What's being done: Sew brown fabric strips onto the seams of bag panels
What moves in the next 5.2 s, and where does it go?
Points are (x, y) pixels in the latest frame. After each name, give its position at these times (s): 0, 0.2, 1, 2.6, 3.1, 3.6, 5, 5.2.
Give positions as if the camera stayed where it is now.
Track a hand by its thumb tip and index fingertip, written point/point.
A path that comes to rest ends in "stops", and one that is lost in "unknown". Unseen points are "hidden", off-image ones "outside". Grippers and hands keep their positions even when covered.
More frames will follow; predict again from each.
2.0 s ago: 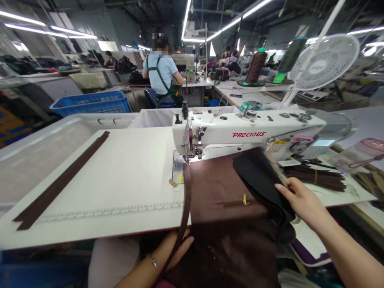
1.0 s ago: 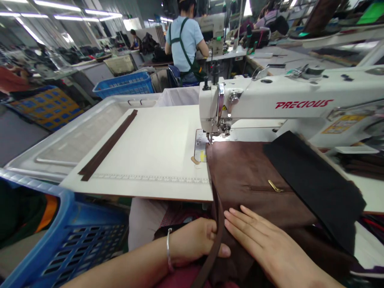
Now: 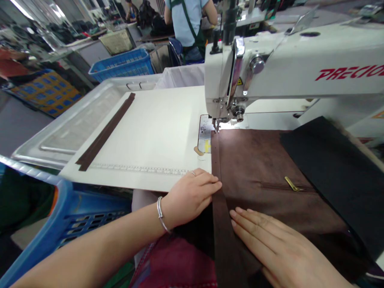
brown and black bag panel: (285, 188) (285, 181) (278, 158) (270, 162) (263, 160) (255, 158) (240, 161) (240, 161)
brown fabric strip: (220, 204) (220, 199) (221, 185) hidden hidden (213, 152) stops
left hand: (214, 194)/(225, 189) (218, 200)/(228, 190) (215, 164)/(223, 157) (163, 125)/(164, 128) (269, 200)/(298, 183) (201, 174)/(211, 158) (212, 161)/(210, 168) (214, 160)/(212, 167)
right hand: (268, 251)/(234, 229) (262, 244)/(234, 229) (250, 199)/(227, 187) unknown

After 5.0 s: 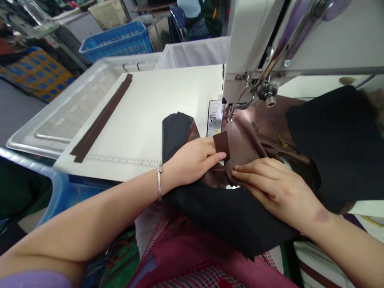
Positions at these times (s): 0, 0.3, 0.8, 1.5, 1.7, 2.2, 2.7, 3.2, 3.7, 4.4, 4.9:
brown and black bag panel: (261, 156) (261, 156) (262, 153) (262, 140) (262, 130) (251, 147) (246, 127) (248, 133) (251, 134) (249, 132) (247, 133)
brown fabric strip: (223, 148) (224, 146) (227, 147) (228, 159) (229, 149) (231, 134) (227, 135) (229, 138) (224, 117) stops
left hand: (226, 156)/(222, 163) (228, 154)/(223, 162) (230, 157)/(222, 164) (231, 171)/(230, 155) (229, 158)/(229, 148) (229, 141)/(229, 133) (212, 169)/(213, 171) (224, 150)/(224, 140) (223, 131)/(230, 130) stops
right hand: (245, 184)/(233, 177) (248, 185)/(236, 178) (249, 184)/(239, 178) (246, 173)/(233, 159) (243, 162)/(232, 149) (242, 144)/(231, 136) (238, 146)/(229, 141) (240, 144)/(232, 141) (240, 130)/(234, 130) (236, 133)/(234, 129) (234, 132)/(234, 131)

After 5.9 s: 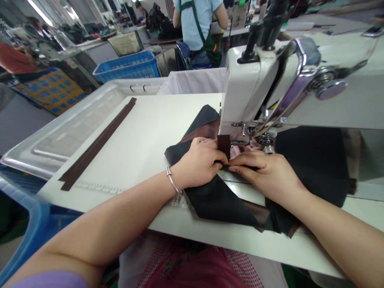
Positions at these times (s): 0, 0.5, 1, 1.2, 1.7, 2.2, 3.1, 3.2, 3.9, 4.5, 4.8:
brown and black bag panel: (246, 170) (247, 169) (249, 169) (250, 168) (248, 164) (246, 166) (247, 164) (246, 163) (242, 162) stops
brown fabric strip: (224, 147) (231, 147) (227, 148) (224, 151) (228, 161) (227, 158) (225, 166) (225, 165) (227, 156) stops
left hand: (219, 164)/(227, 166) (229, 167)/(224, 162) (228, 164)/(225, 163) (229, 168)/(224, 169) (226, 165)/(217, 171) (226, 161)/(216, 169) (224, 182)/(230, 179) (224, 181)/(230, 178) (224, 165)/(228, 164) stops
right hand: (234, 167)/(229, 166) (235, 165)/(231, 165) (234, 166)/(231, 164) (231, 171)/(227, 167) (243, 190)/(227, 181) (243, 190)/(228, 183) (240, 191)/(229, 180) (240, 190)/(229, 179) (239, 174)/(228, 165) stops

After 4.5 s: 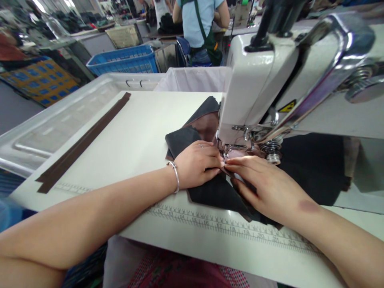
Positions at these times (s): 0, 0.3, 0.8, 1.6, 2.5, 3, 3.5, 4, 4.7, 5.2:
brown and black bag panel: (240, 166) (241, 166) (240, 166) (239, 165) (214, 166) (210, 167) (210, 163) (211, 161) (209, 159) (206, 199)
brown fabric strip: (224, 160) (224, 160) (224, 160) (222, 160) (226, 162) (225, 163) (225, 161) (225, 159) (224, 159) (218, 188)
left hand: (221, 169)/(225, 168) (221, 168)/(225, 167) (221, 169)/(224, 168) (214, 162)/(214, 164) (219, 172)/(218, 160) (218, 171)/(224, 165) (219, 167)/(224, 162) (219, 165)/(225, 160) (218, 162)/(222, 157) (215, 218)/(221, 215)
right hand: (237, 180)/(226, 170) (238, 180)/(226, 169) (237, 180)/(225, 170) (229, 170)/(226, 164) unknown

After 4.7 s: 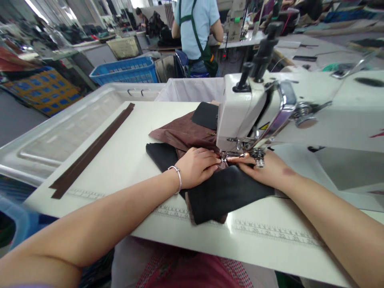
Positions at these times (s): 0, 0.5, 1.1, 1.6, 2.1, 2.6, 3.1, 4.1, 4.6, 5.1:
brown and black bag panel: (209, 164) (207, 200) (218, 204) (217, 197) (225, 196) (226, 195) (223, 195) (220, 186) (237, 193) (237, 210)
brown fabric strip: (223, 164) (218, 190) (221, 202) (221, 203) (215, 183) (218, 191) (221, 199) (220, 188) (220, 193) (220, 201)
left hand: (217, 167)/(221, 162) (216, 215)/(221, 213) (217, 192)/(234, 190) (221, 194)/(228, 196) (221, 184)/(219, 183) unknown
right hand: (239, 163)/(231, 163) (253, 197)/(228, 178) (264, 188)/(261, 189) (255, 215)/(239, 200) (238, 224)/(227, 204) (240, 228)/(231, 205) (240, 227)/(228, 203) (329, 181)/(325, 168) unknown

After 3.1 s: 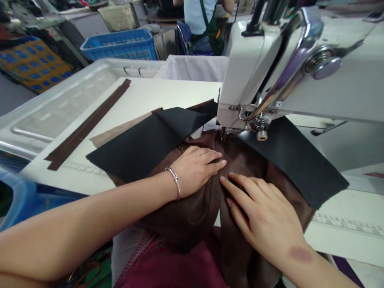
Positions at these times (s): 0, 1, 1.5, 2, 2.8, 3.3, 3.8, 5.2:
brown and black bag panel: (219, 172) (216, 164) (233, 171) (232, 186) (235, 183) (240, 176) (241, 176) (237, 178)
brown fabric strip: (217, 176) (216, 167) (216, 171) (216, 177) (216, 180) (216, 177) stops
left hand: (217, 172)/(226, 164) (220, 154)/(225, 149) (223, 165)/(230, 157) (209, 220)/(216, 194) (203, 234)/(224, 209) (197, 233)/(223, 208) (204, 213)/(216, 197) (206, 240)/(223, 208)
right hand: (233, 201)/(224, 179) (329, 155)/(327, 144) unknown

